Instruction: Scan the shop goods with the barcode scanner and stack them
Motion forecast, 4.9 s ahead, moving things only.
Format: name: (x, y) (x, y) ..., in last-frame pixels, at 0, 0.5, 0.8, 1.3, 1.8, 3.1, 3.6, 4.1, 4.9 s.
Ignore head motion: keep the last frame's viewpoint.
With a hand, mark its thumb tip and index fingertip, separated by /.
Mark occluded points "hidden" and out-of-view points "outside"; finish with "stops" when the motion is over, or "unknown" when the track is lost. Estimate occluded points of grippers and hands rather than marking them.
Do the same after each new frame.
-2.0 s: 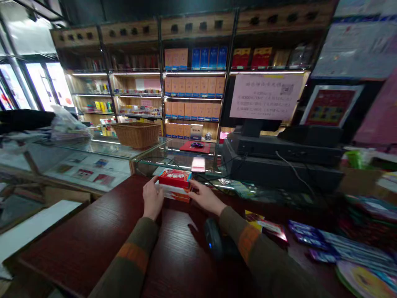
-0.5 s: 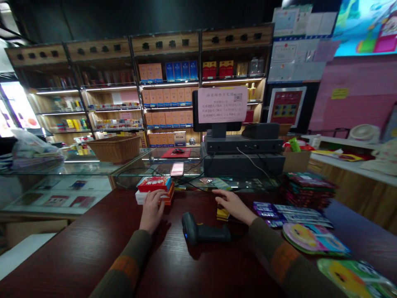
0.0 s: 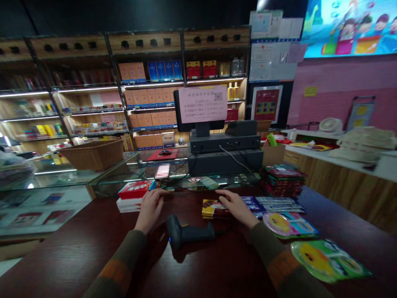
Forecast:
yellow and dark red snack bar: (215, 204) (215, 204) (215, 204) (217, 205) (216, 204) (176, 191) (177, 194) (177, 194) (174, 192)
left hand: (162, 197)/(167, 194) (183, 195)/(188, 190) (197, 206)/(202, 194) (204, 217)/(210, 196) (204, 214)/(208, 195) (165, 195)/(163, 187) (164, 198)/(166, 183) (165, 199)/(166, 185) (163, 201)/(164, 187)
right hand: (220, 197)/(215, 192) (225, 199)/(220, 193) (223, 207)/(221, 195) (231, 221)/(223, 193) (230, 216)/(224, 190) (188, 189)/(192, 188) (190, 188)/(192, 192) (194, 189)/(195, 192) (187, 197)/(189, 189)

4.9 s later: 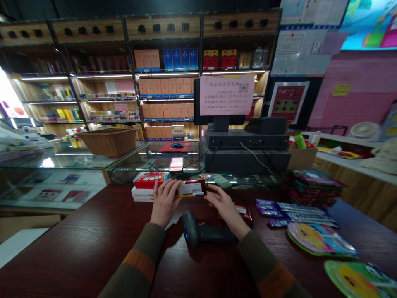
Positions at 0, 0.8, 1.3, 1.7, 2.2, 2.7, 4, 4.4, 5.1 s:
black handheld barcode scanner: (203, 233) (202, 232) (201, 227) (200, 220) (198, 222) (197, 223) (197, 225) (196, 229) (198, 232)
yellow and dark red snack bar: (192, 188) (174, 185) (169, 188) (172, 189) stops
left hand: (179, 196)/(181, 181) (163, 194)/(163, 180) (158, 196)/(158, 181) (161, 197)/(161, 183) stops
right hand: (206, 195)/(207, 186) (210, 253)/(200, 215) (212, 236)/(202, 223) (210, 229)/(201, 214) (209, 232)/(199, 217) (209, 231)/(199, 218) (209, 233)/(199, 219) (209, 237)/(196, 216) (206, 216)/(201, 203)

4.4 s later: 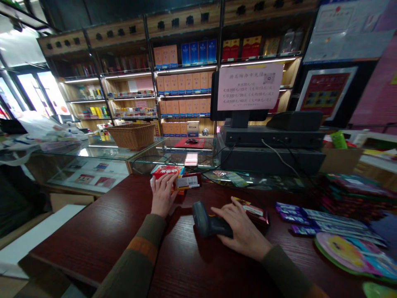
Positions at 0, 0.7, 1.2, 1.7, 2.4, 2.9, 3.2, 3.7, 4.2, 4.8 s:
yellow and dark red snack bar: (188, 181) (188, 182) (196, 186) (197, 186) (182, 172) (169, 169) stops
left hand: (176, 188)/(177, 175) (177, 188)/(178, 175) (183, 191)/(186, 178) (181, 190)/(186, 177) (171, 182)/(169, 169) (157, 180)/(156, 168) (155, 181)/(156, 169) (156, 181)/(157, 168) (155, 182)/(157, 168) (164, 184)/(170, 175)
right hand: (223, 232)/(211, 211) (221, 212)/(216, 199) (213, 192)/(212, 180) (208, 194)/(208, 183) (192, 186)/(195, 173) (177, 182)/(178, 171) (174, 184)/(179, 171) (172, 184)/(178, 171) (173, 184)/(179, 170) (188, 189)/(191, 176)

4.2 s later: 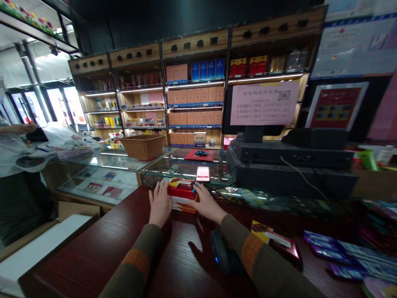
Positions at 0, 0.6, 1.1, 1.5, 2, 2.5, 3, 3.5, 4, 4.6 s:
yellow and dark red snack bar: (274, 236) (274, 236) (274, 236) (274, 236) (274, 236) (278, 238) (276, 232) (252, 216) (225, 203) (224, 206)
left hand: (167, 198)/(169, 183) (177, 201)/(183, 191) (199, 203)/(206, 199) (219, 205)/(226, 202) (245, 231)/(253, 213) (251, 240)/(262, 216) (250, 235)/(257, 213) (234, 221)/(235, 200) (213, 202)/(209, 194) (207, 208)/(210, 190)
right hand: (186, 202)/(192, 186) (202, 208)/(205, 192) (234, 215)/(227, 202) (265, 221)/(253, 210) (285, 261)/(275, 217) (295, 265)/(282, 218) (293, 255)/(283, 214) (266, 230)/(265, 207) (241, 205)/(242, 205) (239, 203)/(239, 210)

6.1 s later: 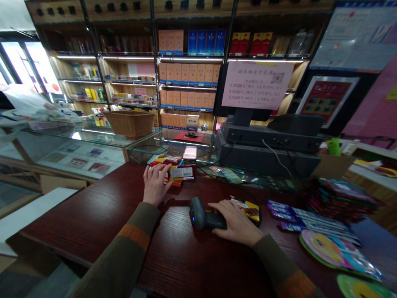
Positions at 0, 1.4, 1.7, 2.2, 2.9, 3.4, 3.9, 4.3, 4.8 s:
black handheld barcode scanner: (206, 218) (202, 206) (202, 206) (207, 215) stops
yellow and dark red snack bar: (182, 173) (185, 175) (185, 175) (184, 174) (190, 177) (197, 180) (200, 179) (200, 171) (183, 160)
left hand: (170, 180)/(170, 165) (174, 180)/(174, 167) (175, 180)/(174, 167) (172, 180)/(173, 166) (177, 181)/(178, 167) (183, 183)/(186, 170) (186, 183)/(187, 166) (186, 180)/(185, 167) (173, 169)/(172, 159)
right hand: (216, 230)/(208, 207) (210, 217)/(205, 203) (210, 218)/(205, 204) (217, 225)/(208, 208) (217, 194)/(214, 184) (209, 191)/(210, 177) (210, 190)/(212, 177) (210, 186)/(213, 172) (197, 172)/(198, 161)

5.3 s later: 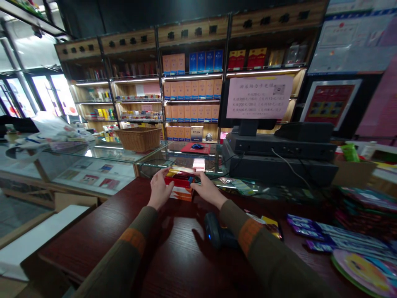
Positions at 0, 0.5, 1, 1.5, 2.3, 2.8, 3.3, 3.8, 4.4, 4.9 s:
left hand: (171, 181)/(168, 170) (166, 183)/(166, 170) (167, 185)/(166, 171) (167, 185)/(165, 171) (167, 184)/(164, 169) (177, 185)/(176, 168) (203, 192)/(202, 178) (224, 199)/(224, 186) (242, 220)/(248, 200) (242, 225)/(251, 203)
right hand: (192, 185)/(192, 175) (187, 185)/(187, 175) (187, 186)/(187, 176) (186, 187)/(187, 176) (188, 186)/(189, 175) (200, 189)/(201, 177) (231, 200)/(227, 183) (265, 212)/(258, 195) (275, 227)/(270, 204) (276, 243)/(270, 206)

